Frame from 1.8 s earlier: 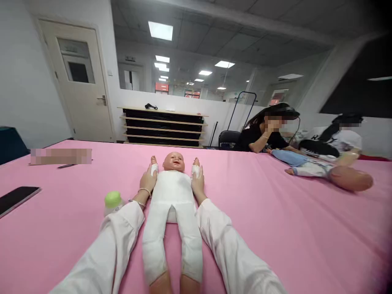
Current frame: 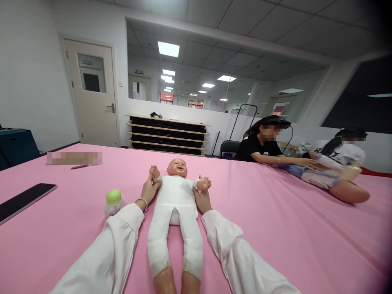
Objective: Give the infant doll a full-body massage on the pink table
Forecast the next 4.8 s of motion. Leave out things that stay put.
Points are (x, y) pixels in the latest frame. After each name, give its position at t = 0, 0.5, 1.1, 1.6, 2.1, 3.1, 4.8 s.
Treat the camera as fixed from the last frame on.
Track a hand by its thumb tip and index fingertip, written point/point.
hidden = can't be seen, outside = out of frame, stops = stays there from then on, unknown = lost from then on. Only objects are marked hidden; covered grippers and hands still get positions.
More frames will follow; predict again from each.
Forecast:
left hand: (161, 180)/(157, 176) (163, 173)/(158, 168) (162, 173)/(156, 167) (159, 186)/(158, 176) (158, 195)/(161, 188) (161, 174)/(160, 170) (153, 199)/(160, 188)
right hand: (194, 186)/(200, 176) (195, 176)/(195, 172) (194, 176)/(195, 171) (197, 197)/(195, 187) (198, 208)/(192, 196) (191, 175)/(191, 168) (196, 213)/(193, 198)

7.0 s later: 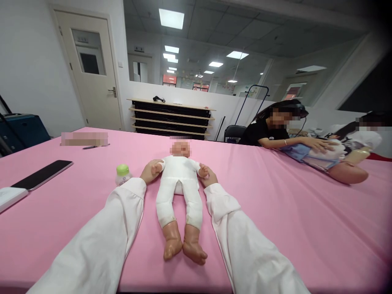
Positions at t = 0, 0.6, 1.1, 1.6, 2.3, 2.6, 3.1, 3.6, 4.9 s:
left hand: (160, 170)/(163, 161) (156, 175)/(163, 168) (156, 176)/(164, 167) (158, 172)/(162, 161) (166, 153)/(161, 145) (166, 155)/(165, 150) (165, 154)/(163, 148) (165, 153)/(163, 148) (159, 174)/(164, 167)
right hand: (198, 171)/(201, 164) (195, 170)/(195, 170) (196, 170)/(196, 170) unknown

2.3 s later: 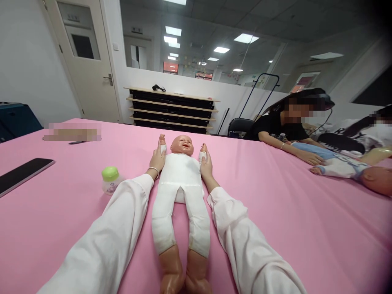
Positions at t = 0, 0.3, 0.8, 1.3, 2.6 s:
left hand: (165, 151)/(159, 142) (165, 153)/(164, 147) (164, 152)/(161, 145) (164, 152)/(161, 144) (156, 177)/(162, 169)
right hand: (204, 155)/(206, 146) (199, 157)/(198, 150) (201, 158)/(200, 150) (201, 157)/(201, 149) (204, 189)/(198, 178)

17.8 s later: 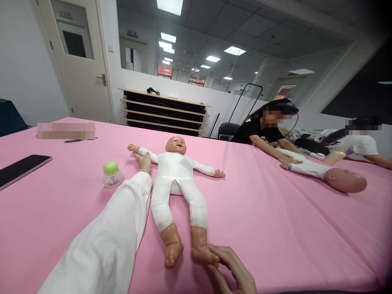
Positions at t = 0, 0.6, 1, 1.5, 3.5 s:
right hand: (210, 265)/(208, 251) (203, 171)/(204, 167) (203, 180)/(204, 175) (206, 266)/(204, 251) (213, 212)/(207, 209)

